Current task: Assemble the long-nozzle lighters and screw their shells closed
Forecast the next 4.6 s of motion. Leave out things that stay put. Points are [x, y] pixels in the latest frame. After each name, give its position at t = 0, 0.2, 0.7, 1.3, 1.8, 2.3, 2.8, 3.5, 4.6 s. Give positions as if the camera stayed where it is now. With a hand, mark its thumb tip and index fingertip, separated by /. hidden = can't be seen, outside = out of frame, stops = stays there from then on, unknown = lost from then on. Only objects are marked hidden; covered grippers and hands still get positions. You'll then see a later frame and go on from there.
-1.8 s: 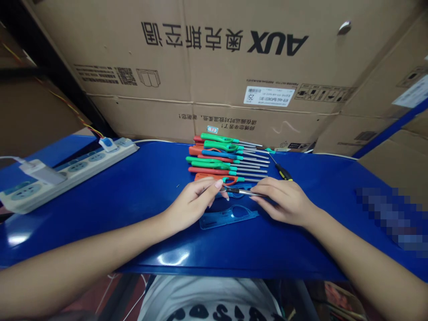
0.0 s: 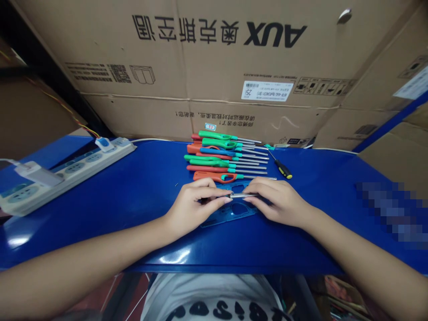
lighter inner assembly with metal nozzle and wires: [235, 195] [235, 198] [236, 200] [238, 210] [244, 191] [246, 197] [245, 209] [246, 215] [245, 214]
left hand: [229, 200]/[234, 193] [231, 203]/[234, 197] [236, 206]/[234, 202] [238, 214]/[239, 212] [228, 199]/[233, 195] [230, 200]/[238, 199] [223, 209]/[232, 205] [226, 214]/[229, 215] [224, 211]/[225, 216]
right hand: [248, 200]/[244, 196] [248, 201]/[243, 198] [253, 200]/[244, 198] [234, 213]/[255, 214] [255, 189]/[274, 195] [257, 193]/[274, 199] [264, 209]/[260, 213] [263, 221]/[270, 216] [265, 211]/[268, 221]

